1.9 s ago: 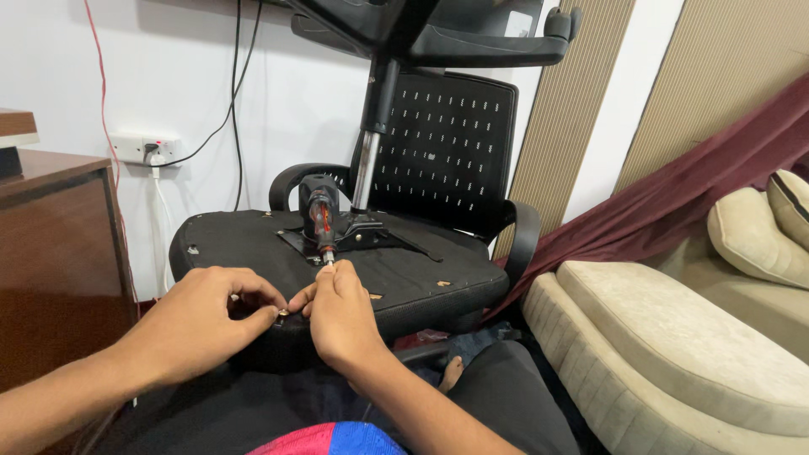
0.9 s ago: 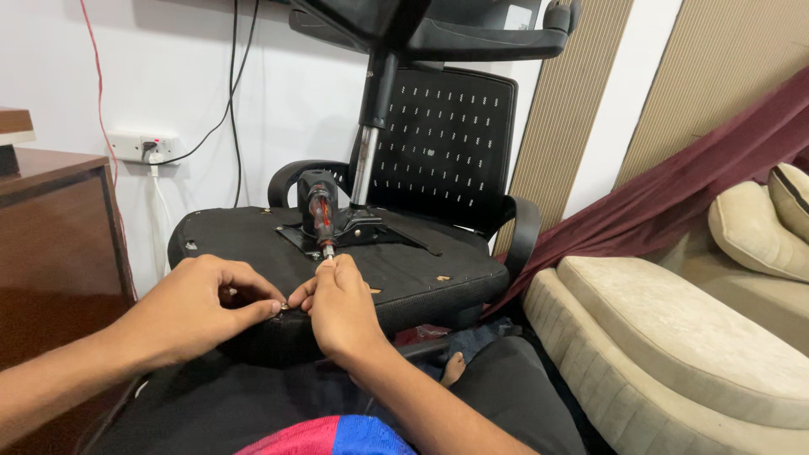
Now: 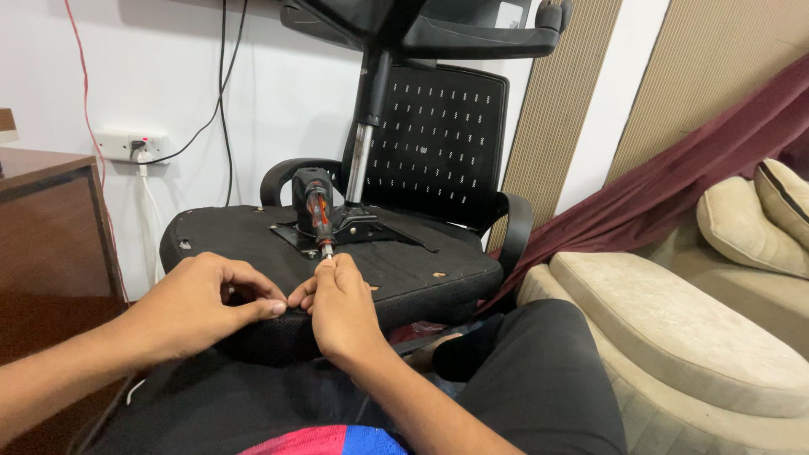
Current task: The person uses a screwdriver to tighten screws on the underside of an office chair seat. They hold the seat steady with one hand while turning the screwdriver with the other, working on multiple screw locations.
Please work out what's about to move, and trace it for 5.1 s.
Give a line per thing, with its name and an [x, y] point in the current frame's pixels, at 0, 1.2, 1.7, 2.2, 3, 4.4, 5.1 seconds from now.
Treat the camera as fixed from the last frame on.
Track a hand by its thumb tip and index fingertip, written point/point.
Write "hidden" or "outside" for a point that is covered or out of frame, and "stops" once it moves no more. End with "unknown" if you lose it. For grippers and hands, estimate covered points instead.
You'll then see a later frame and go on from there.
left hand: [285, 309]/[281, 302] [288, 306]/[279, 310] [291, 343]/[281, 304] [292, 310]/[281, 302] [295, 307]/[281, 306] [294, 302]/[295, 291] [292, 305]/[279, 307]

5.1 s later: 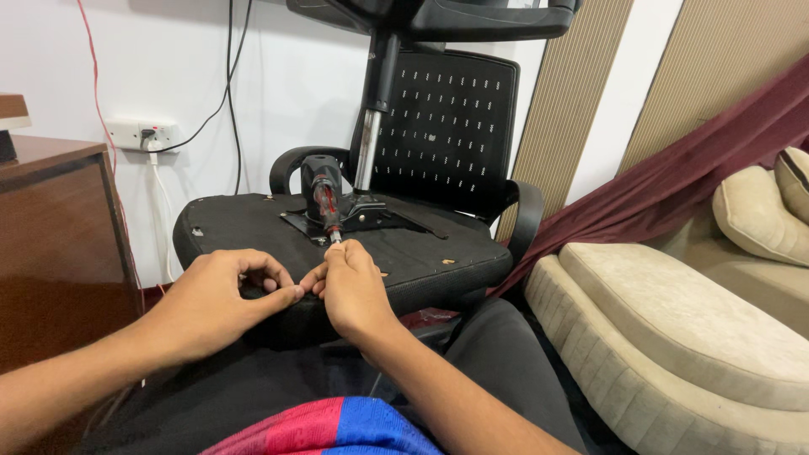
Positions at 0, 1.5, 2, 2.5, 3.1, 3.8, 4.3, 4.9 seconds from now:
red and black screwdriver: [332, 224] [361, 230] [374, 229] [369, 224] [361, 217] [317, 196] [307, 188] [286, 193]
left hand: [298, 292]/[284, 294] [289, 289]/[303, 282] [300, 292]/[285, 294] [301, 290]/[298, 280] [289, 290]/[291, 281] [300, 294]/[278, 293] [290, 291]/[292, 285] [295, 289]/[281, 285]
right hand: [335, 241]/[322, 264] [349, 248]/[342, 254] [337, 239]/[337, 249] [323, 239]/[325, 247] [324, 234]/[317, 239] [293, 236]/[304, 237] [295, 233]/[285, 232] [278, 238]/[277, 241]

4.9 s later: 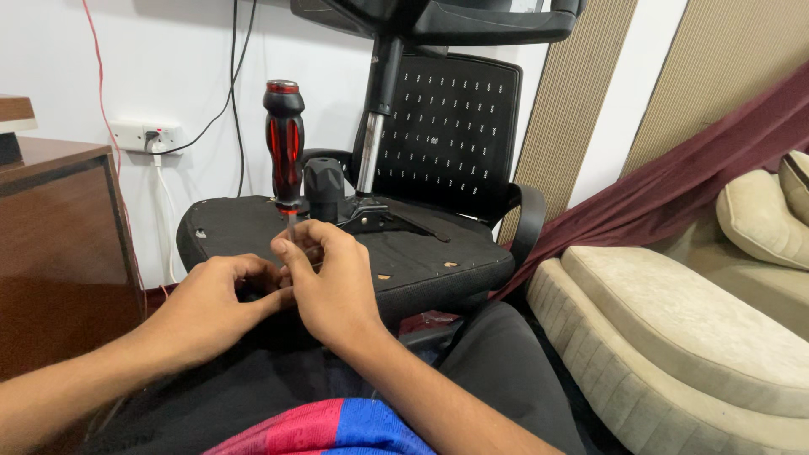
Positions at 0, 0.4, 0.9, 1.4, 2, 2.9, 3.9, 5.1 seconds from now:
red and black screwdriver: [287, 196] [286, 196] [320, 196] [348, 214] [339, 229] [324, 222] stops
left hand: [296, 293]/[282, 288] [292, 293]/[291, 277] [296, 292]/[294, 293] [292, 289]/[294, 291] [291, 296]/[286, 287] [290, 293]/[290, 274] [296, 291]/[303, 277] [293, 292]/[293, 286]
right hand: [279, 241]/[278, 244] [283, 242]/[283, 239] [305, 229]/[300, 235] [343, 228]/[336, 255] [288, 275]/[326, 269] [297, 276]/[323, 261] [300, 272]/[323, 271] [304, 258]/[324, 268]

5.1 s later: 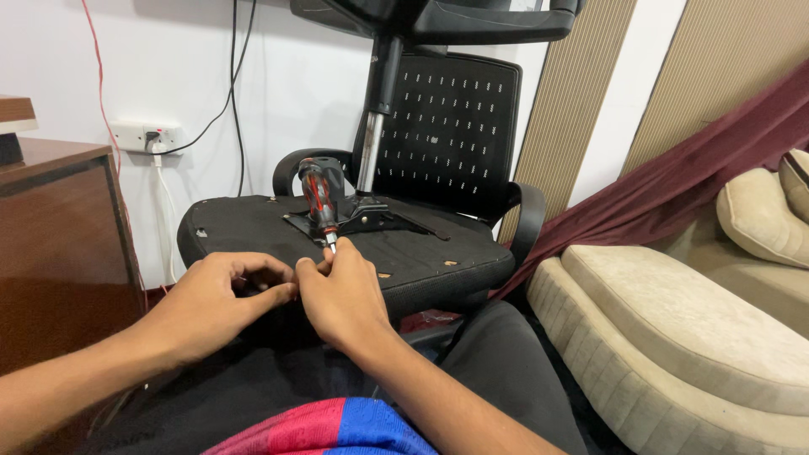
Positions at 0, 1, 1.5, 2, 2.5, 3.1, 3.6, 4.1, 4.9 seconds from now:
red and black screwdriver: [329, 225] [362, 228] [358, 221] [342, 212] [337, 210] [339, 210] stops
right hand: [305, 257]/[325, 266] [327, 237]/[321, 253] [329, 236]/[325, 241] [312, 239]/[312, 243] [311, 239]/[313, 249] stops

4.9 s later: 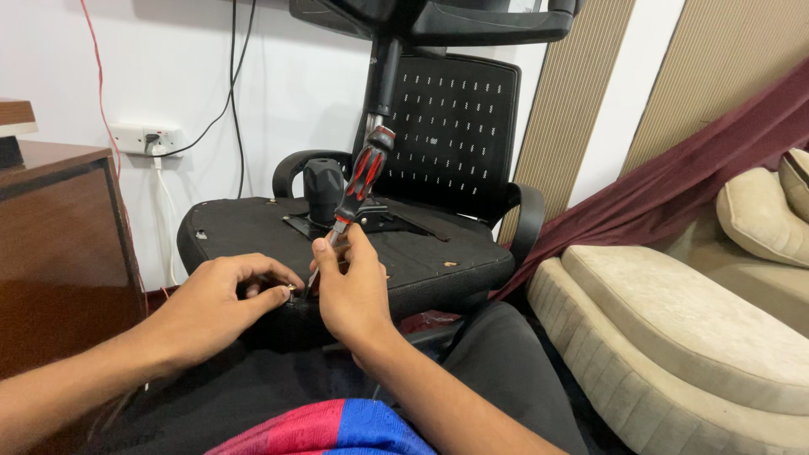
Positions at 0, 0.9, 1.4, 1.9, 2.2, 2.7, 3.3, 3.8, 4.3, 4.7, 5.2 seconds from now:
left hand: [291, 293]/[296, 288] [299, 292]/[299, 286] [294, 291]/[296, 289] [298, 288]/[291, 286] [302, 286]/[308, 273] [296, 290]/[307, 283] [301, 290]/[305, 277] [299, 289]/[303, 282] [289, 293]/[309, 281] [284, 294]/[294, 293] [299, 292]/[299, 287]

